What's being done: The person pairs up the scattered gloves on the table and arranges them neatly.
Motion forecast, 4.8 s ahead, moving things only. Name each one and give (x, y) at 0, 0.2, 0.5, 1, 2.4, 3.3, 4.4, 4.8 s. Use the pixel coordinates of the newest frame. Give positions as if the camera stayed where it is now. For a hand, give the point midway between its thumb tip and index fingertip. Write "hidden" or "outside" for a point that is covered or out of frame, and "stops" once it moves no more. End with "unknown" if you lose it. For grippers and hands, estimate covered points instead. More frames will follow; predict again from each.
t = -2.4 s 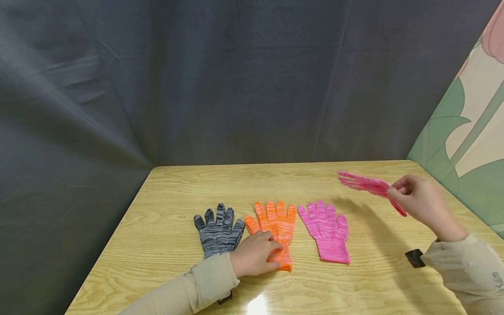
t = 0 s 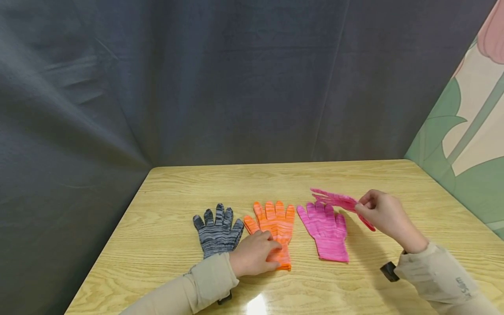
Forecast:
pink knit glove: (343, 202) (339, 205) (335, 209) (325, 217) (317, 220) (321, 226) stops
left hand: (287, 257) (287, 257) (287, 258) (287, 258) (299, 250) (324, 253) (324, 252) (320, 251)
right hand: (365, 207) (360, 210) (354, 212) (341, 219) (320, 244) (346, 216) stops

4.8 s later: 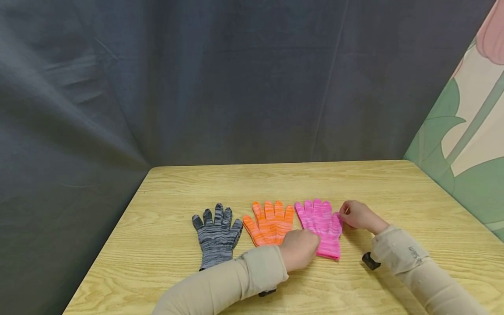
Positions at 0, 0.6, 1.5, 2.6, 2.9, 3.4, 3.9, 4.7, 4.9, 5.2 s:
left hand: (319, 251) (316, 255) (333, 269) (333, 271) stops
right hand: (346, 217) (345, 218) (334, 206) (335, 206) (333, 206) (332, 203) (325, 201) stops

